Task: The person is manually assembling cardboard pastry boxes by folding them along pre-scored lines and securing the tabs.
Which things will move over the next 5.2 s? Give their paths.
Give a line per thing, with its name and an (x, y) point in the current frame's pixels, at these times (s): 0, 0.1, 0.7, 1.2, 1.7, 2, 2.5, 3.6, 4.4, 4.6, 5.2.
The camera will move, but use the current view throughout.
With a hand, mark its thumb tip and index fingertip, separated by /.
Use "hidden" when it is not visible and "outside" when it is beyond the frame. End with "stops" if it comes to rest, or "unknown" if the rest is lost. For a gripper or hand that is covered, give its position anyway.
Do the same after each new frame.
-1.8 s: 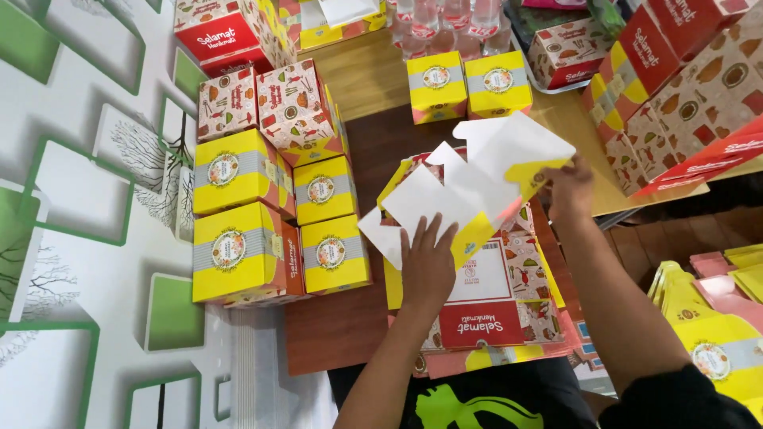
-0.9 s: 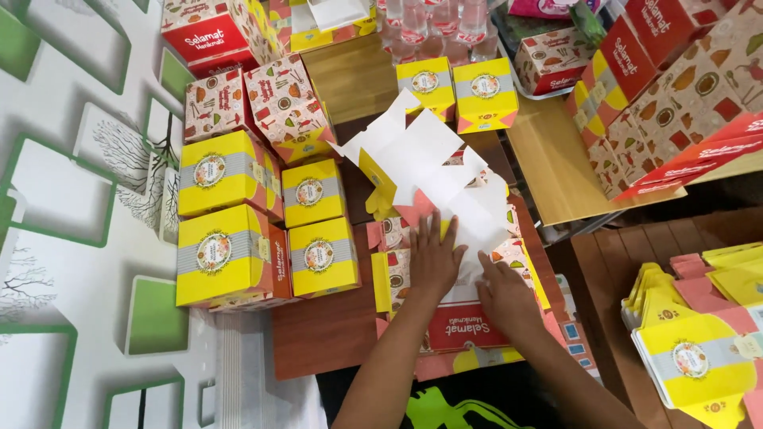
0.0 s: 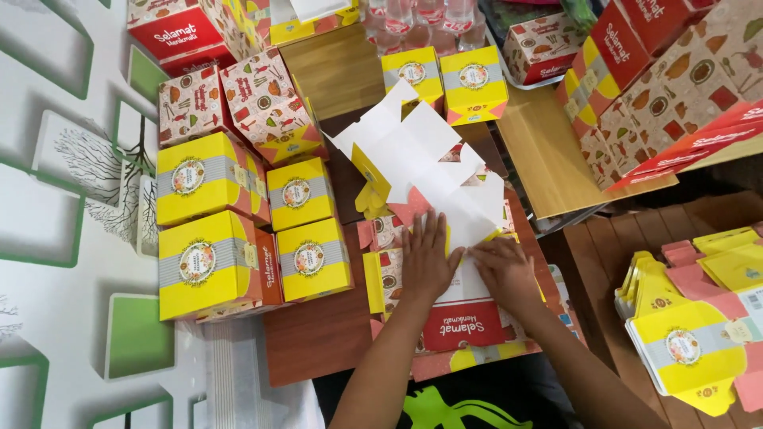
yellow and white foldable pastry box: (426, 176) (426, 177) (425, 179) (424, 177) (422, 179) (424, 180) (422, 184) (424, 203) (419, 205) (422, 205) (435, 221)
left hand: (462, 247)/(444, 217) (465, 249)/(444, 217) (462, 247)/(448, 217) (461, 256)/(447, 213) (461, 257)/(458, 223) (461, 258)/(459, 227) (463, 260)/(456, 231) (458, 247)/(433, 215) stops
right hand: (477, 264)/(471, 254) (489, 251)/(482, 242) (485, 235)/(515, 189) (466, 244)/(465, 224) (464, 199)/(464, 188) (465, 197)/(503, 162) (439, 196)/(441, 191) (452, 204)/(450, 164) (411, 185)/(411, 171) (423, 168)/(420, 166) (428, 173)/(428, 174)

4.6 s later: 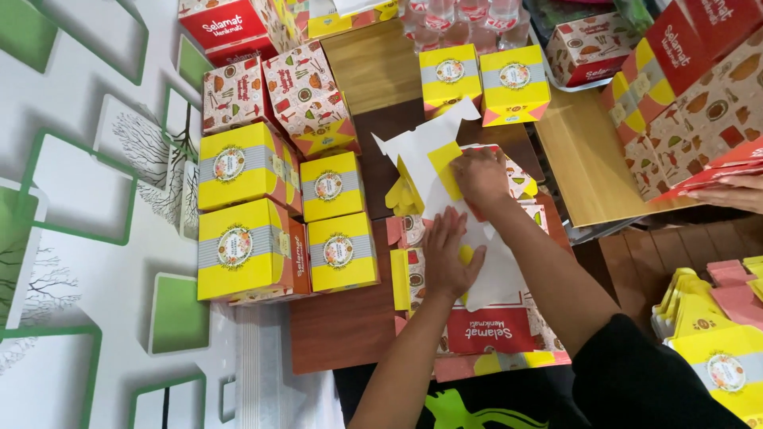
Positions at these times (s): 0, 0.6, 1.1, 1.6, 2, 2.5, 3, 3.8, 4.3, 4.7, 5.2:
yellow and white foldable pastry box: (455, 205) (468, 222) (466, 222) (467, 226) (466, 225) (467, 227) (469, 221) (463, 231) (456, 237) stops
left hand: (484, 245)/(467, 213) (486, 251)/(472, 217) (460, 241)/(418, 216) (481, 243)/(446, 208) (482, 244)/(452, 209) (426, 257)/(402, 214) (496, 218)/(488, 186) (498, 222)/(458, 191) (494, 222)/(457, 192) (466, 199)/(434, 185) (433, 192)/(431, 193)
right hand: (458, 168)/(454, 166) (462, 173)/(462, 174) (463, 172)/(465, 164) (459, 170)/(455, 164) (459, 149)/(483, 108) (481, 139)/(493, 107) (488, 214)/(486, 188) (455, 159)/(451, 137) (469, 171)/(464, 164) (506, 167)/(491, 156) (503, 195)/(481, 187)

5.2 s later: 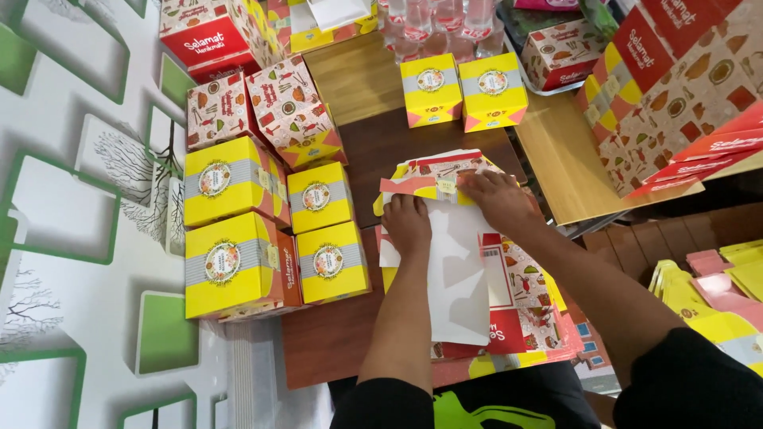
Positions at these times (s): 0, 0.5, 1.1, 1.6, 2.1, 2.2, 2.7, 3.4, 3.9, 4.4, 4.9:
yellow and white foldable pastry box: (446, 243) (442, 246) (440, 248) (440, 248) (451, 249) (451, 248) (449, 236) (450, 272) (451, 269) (449, 248) (448, 237)
left hand: (417, 198)/(415, 199) (423, 213)/(421, 212) (442, 220)/(441, 192) (482, 277)/(456, 242) (447, 267)/(438, 241) (443, 267)/(436, 241) (459, 268)/(452, 243) (458, 266)/(458, 246) (455, 269)/(451, 281) (457, 269)/(453, 245) (456, 268)/(452, 244)
right hand: (484, 197)/(462, 191) (467, 206)/(440, 185) (470, 209)/(440, 186) (469, 203)/(442, 182) (484, 238)/(497, 212) (491, 228)/(497, 208) (456, 173)/(454, 134) (480, 233)/(470, 225) (484, 300)/(470, 295) (477, 178)/(460, 155) (486, 279)/(476, 266)

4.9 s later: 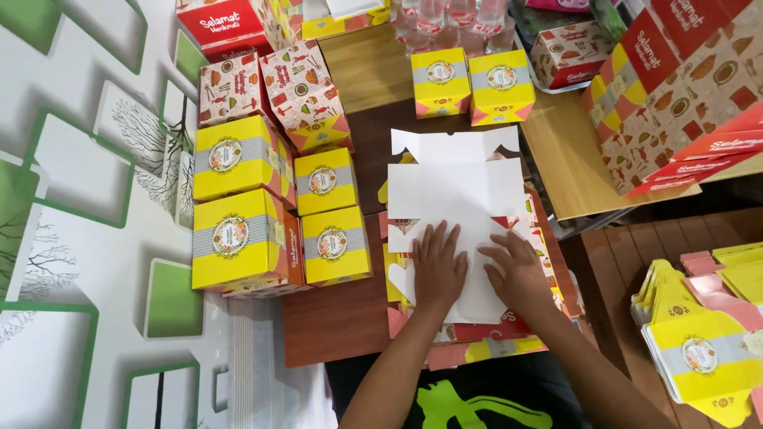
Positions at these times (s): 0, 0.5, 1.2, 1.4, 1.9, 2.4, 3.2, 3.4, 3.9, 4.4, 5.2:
yellow and white foldable pastry box: (455, 223) (457, 223) (459, 197) (458, 193) (457, 191) (474, 223) (461, 198) (459, 198) (472, 209) (470, 211) (451, 214)
left hand: (463, 252)/(459, 229) (435, 266)/(442, 249) (432, 252)/(371, 225) (424, 239)/(382, 218) (399, 245)/(371, 225) (434, 261)/(415, 230) (437, 256)/(392, 215) (435, 254)/(391, 216) (420, 252)/(416, 234) (419, 251)/(415, 233) (393, 226)/(390, 207)
right hand: (491, 266)/(482, 252) (489, 318)/(476, 298) (488, 210)/(481, 201) (483, 188)/(482, 178) (485, 206)/(491, 195) (530, 305)/(530, 306) (479, 143)/(488, 138) (481, 146)/(488, 141) (545, 270)/(546, 268) (580, 258)/(553, 253) (478, 183)/(490, 152)

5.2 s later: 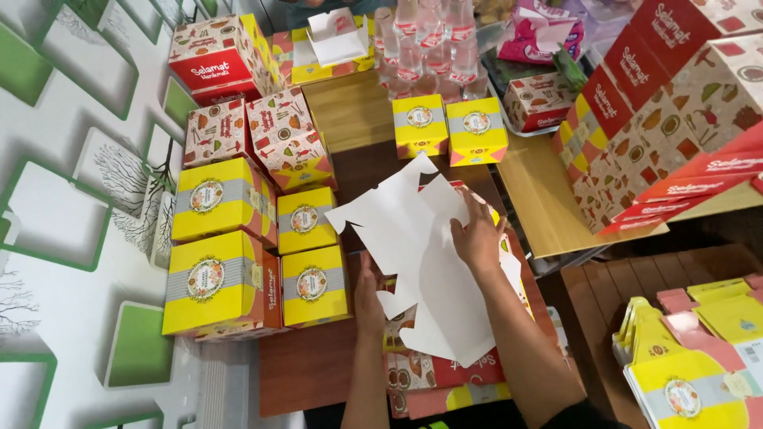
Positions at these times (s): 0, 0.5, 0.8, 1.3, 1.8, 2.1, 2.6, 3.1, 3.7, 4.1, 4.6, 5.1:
yellow and white foldable pastry box: (427, 253) (441, 253) (436, 250) (432, 245) (438, 233) (440, 236) (439, 222) (431, 216) (400, 234) (402, 232) stops
left hand: (368, 266)/(367, 246) (394, 214)/(404, 218) (418, 244)/(410, 226) (390, 229)/(364, 219) (401, 252)/(362, 229) (401, 262)/(372, 242) (413, 290)/(396, 274) (436, 293)/(413, 290) (443, 250)/(435, 253) (440, 259)/(445, 260) (449, 272)/(442, 251) (455, 277)/(452, 255)
right hand: (454, 222)/(465, 192) (448, 204)/(443, 197) (421, 210)/(433, 195) (446, 200)/(433, 189) (432, 199)/(431, 167) (437, 279)/(445, 265) (457, 270)/(459, 254) (458, 272)/(458, 262) (450, 276)/(450, 266) (453, 272)/(458, 270) (457, 271)/(454, 267) (459, 274)/(457, 271)

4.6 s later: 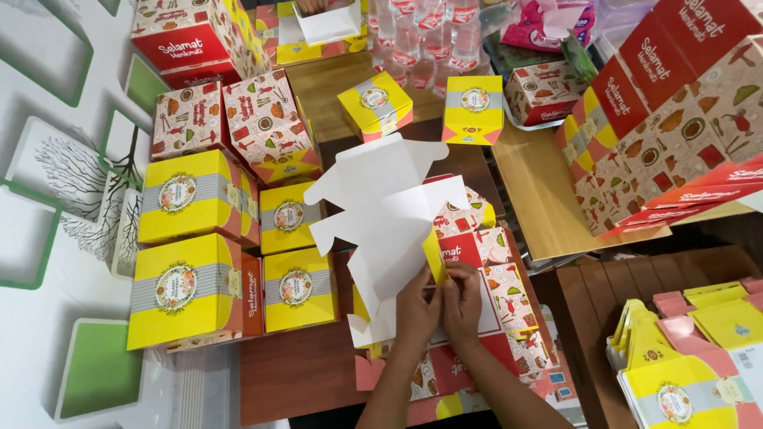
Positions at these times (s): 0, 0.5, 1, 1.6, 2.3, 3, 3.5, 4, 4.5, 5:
yellow and white foldable pastry box: (391, 232) (397, 233) (399, 227) (389, 231) (401, 225) (401, 210) (402, 217) (403, 216) (432, 207) (430, 210)
left hand: (443, 282)/(436, 258) (449, 285)/(446, 261) (447, 289)/(443, 266) (410, 247)/(417, 249) (411, 265)/(418, 254) (405, 257)/(401, 222) (416, 258)/(410, 214) (429, 269)/(413, 221) (391, 272)/(315, 247) (440, 271)/(385, 245)
right hand: (451, 278)/(448, 273) (453, 282)/(451, 278) (447, 276)/(452, 279) (428, 289)/(435, 281) (486, 236)/(488, 228) (420, 234)/(411, 237) (425, 242)/(415, 248) (436, 259)/(422, 256) (437, 272)/(433, 275) (422, 266)/(417, 233)

